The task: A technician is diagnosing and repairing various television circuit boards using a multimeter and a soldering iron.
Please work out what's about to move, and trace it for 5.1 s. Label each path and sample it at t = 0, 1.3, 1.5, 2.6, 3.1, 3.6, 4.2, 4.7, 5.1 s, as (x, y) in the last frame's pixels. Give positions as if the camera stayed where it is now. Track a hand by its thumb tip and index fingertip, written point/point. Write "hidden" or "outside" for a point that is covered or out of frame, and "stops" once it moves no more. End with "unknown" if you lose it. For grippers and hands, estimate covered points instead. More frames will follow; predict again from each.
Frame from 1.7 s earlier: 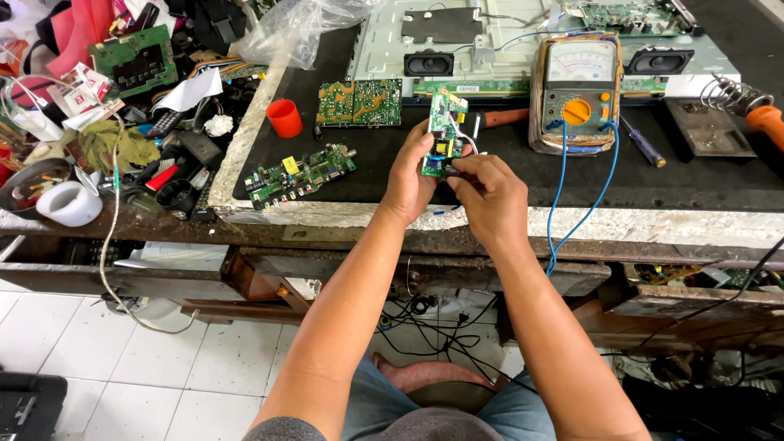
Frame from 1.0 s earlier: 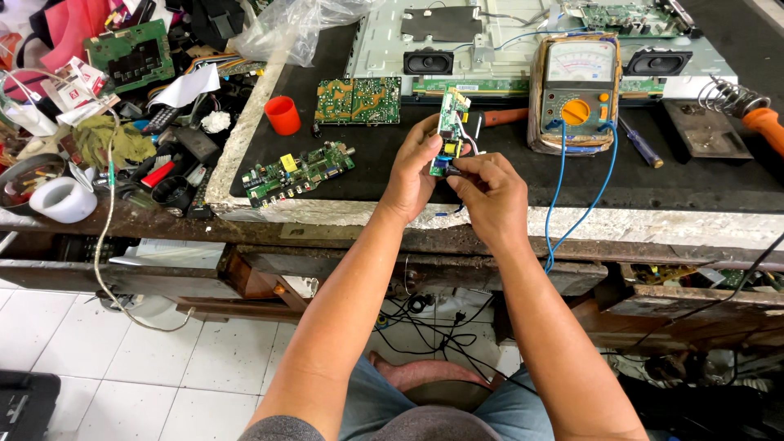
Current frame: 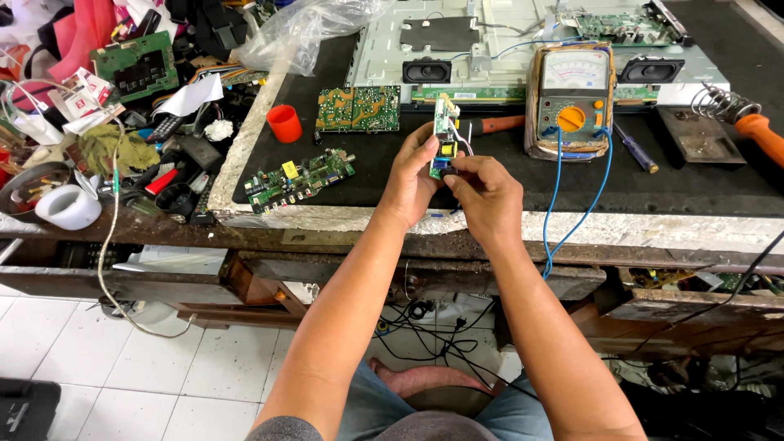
small square green circuit board: (446, 136) (436, 140) (435, 141) (428, 138) (426, 141) (428, 141) (426, 141) (426, 139) (439, 127)
left hand: (436, 138)/(438, 123) (428, 137)/(431, 135) (428, 138)/(431, 138) (419, 136)/(434, 136) (417, 137)/(437, 130) (419, 132)/(427, 143) (414, 134)/(425, 142) (415, 136)/(422, 139) (471, 128)/(422, 128)
right hand: (449, 176)/(457, 161) (446, 180)/(456, 164) (438, 184)/(456, 161) (440, 172)/(449, 151) (438, 171)/(452, 151) (436, 172)/(449, 153) (435, 170)/(445, 156) (436, 170)/(447, 157) (463, 183)/(472, 156)

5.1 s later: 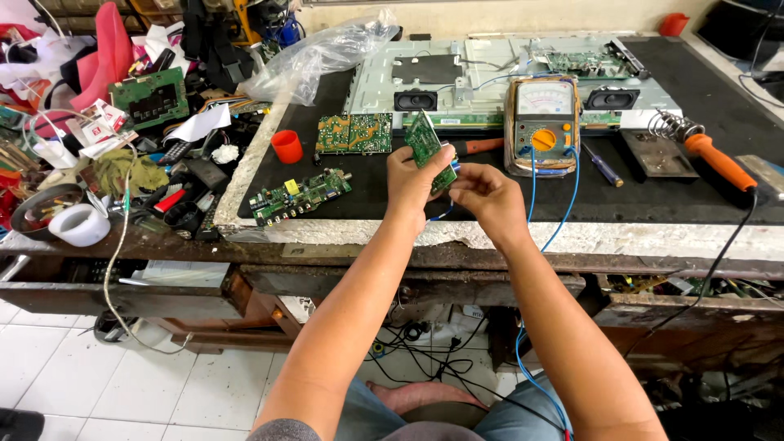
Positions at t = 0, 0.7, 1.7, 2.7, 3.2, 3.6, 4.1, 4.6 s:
small square green circuit board: (428, 147) (469, 137) (460, 172) (464, 155) stops
left hand: (454, 147)/(413, 149) (454, 169)/(459, 98) (430, 187)/(428, 187) (434, 169)/(428, 159) (432, 165)/(426, 154) (432, 164)/(425, 155) (412, 176)/(405, 159) (394, 336)/(388, 328)
right hand: (450, 196)/(456, 172) (504, 236)/(503, 218) (502, 185)/(498, 177) (484, 187)/(490, 164) (468, 190)/(455, 169) (466, 192)/(455, 173) (469, 198)/(462, 177) (591, 296)/(590, 304)

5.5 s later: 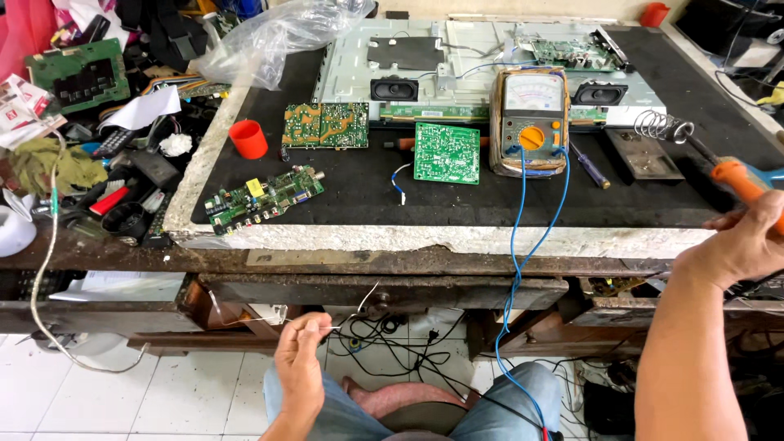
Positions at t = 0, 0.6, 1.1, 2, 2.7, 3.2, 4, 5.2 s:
orange-handled soldering iron: (731, 174) (579, 204) (499, 189) (496, 195) (479, 200) stops
thin silver solder wire: (358, 307) (412, 273) (472, 235) (410, 153) (418, 158) stops
left hand: (312, 321)/(320, 316) (448, 263)/(447, 269) (470, 241)/(471, 240) (403, 157)/(402, 160) stops
right hand: (774, 201)/(758, 204) (572, 261)/(595, 234) (483, 226)/(515, 206) (526, 213)/(516, 201) (502, 213)/(501, 205) stops

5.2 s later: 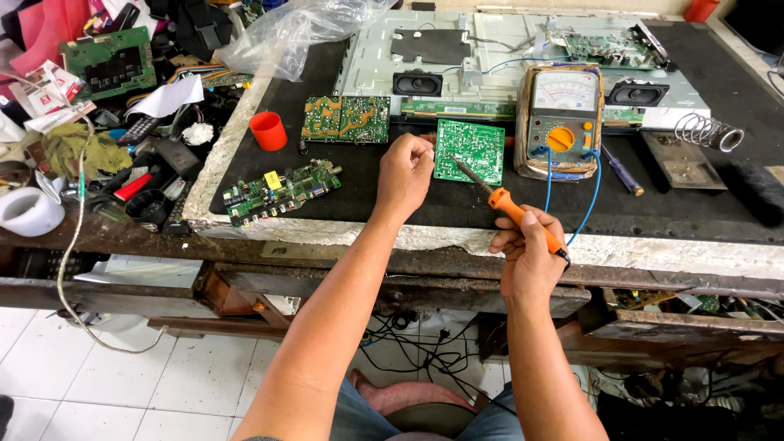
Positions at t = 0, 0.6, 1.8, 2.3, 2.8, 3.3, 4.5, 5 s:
thin silver solder wire: (441, 153) (440, 156) (442, 155) (427, 144) (436, 148) (436, 149) (441, 157) (441, 157)

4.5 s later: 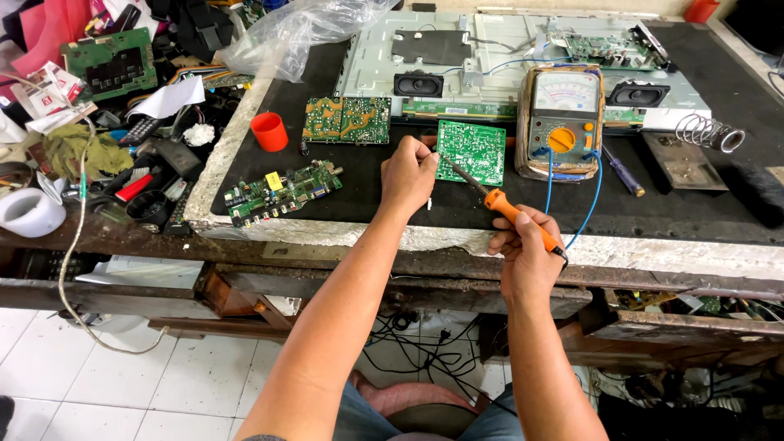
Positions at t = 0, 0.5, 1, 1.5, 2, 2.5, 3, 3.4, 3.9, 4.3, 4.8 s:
long green mainboard with ports and yellow transformer: (283, 192) (283, 192) (283, 192) (283, 192) (281, 190) (361, 208) (454, 259) (466, 246) (469, 248) (468, 253) (462, 246)
orange-handled soldering iron: (497, 202) (497, 201) (503, 202) (549, 222) (584, 249) (541, 213) (520, 210) (545, 206) (546, 207) (543, 210) (533, 219)
thin silver solder wire: (442, 157) (442, 157) (442, 156) (383, 276) (392, 315) stops
left hand: (436, 158)/(428, 162) (436, 157)/(428, 160) (435, 157)/(428, 161) (434, 185)/(429, 191) (271, 215)/(242, 168) (352, 251)/(302, 173) (423, 295)/(404, 209) (407, 246)/(406, 241) (432, 277)/(419, 200) (428, 293)/(421, 210) (414, 241)/(400, 215)
right hand: (523, 216)/(521, 211) (523, 217)/(522, 211) (530, 219)/(527, 212) (574, 248)/(573, 234) (614, 290)/(614, 264) (545, 261)/(558, 230) (504, 247)/(540, 219) (521, 241)/(565, 220) (526, 241)/(567, 219) (525, 244)/(566, 221) (516, 254)/(556, 234)

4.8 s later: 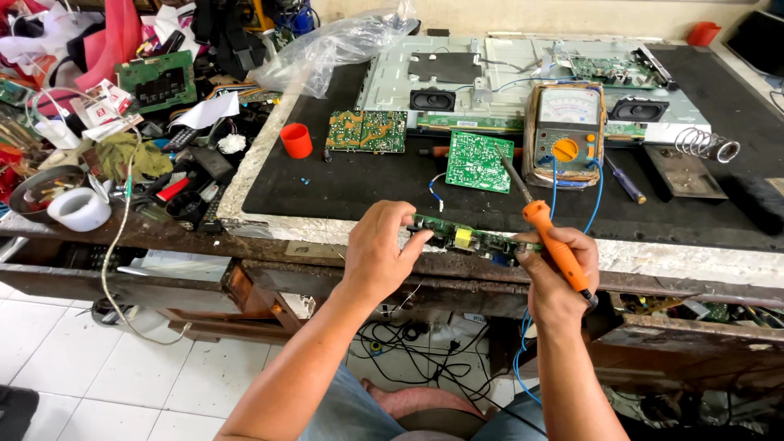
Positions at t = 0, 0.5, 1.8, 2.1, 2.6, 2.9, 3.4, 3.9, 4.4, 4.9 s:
long green mainboard with ports and yellow transformer: (472, 239) (445, 213) (466, 204) stops
orange-handled soldering iron: (538, 216) (503, 225) (524, 199) (533, 213) (519, 266) (528, 266) (499, 248) (522, 249) (510, 263) (497, 263)
thin silver solder wire: (407, 297) (407, 297) (407, 297) (407, 297) (407, 297) (347, 313) (447, 295) (404, 268) (418, 229) (416, 228)
left hand: (428, 234)/(416, 209) (413, 220)/(405, 209) (428, 246)/(426, 239) (446, 368)/(462, 372) (359, 306)/(363, 305) (358, 320)/(362, 317) (451, 313)/(449, 302) (414, 239)/(413, 247) (416, 229)/(417, 235) (416, 230)/(416, 236)
right hand: (522, 248)/(559, 229) (488, 258)/(510, 246) (521, 234)/(515, 214) (513, 253)/(524, 238) (518, 309)/(528, 285) (515, 313)/(522, 286) (479, 290)/(501, 273) (540, 290)/(534, 260) (526, 280)/(534, 268) (509, 279)/(520, 269)

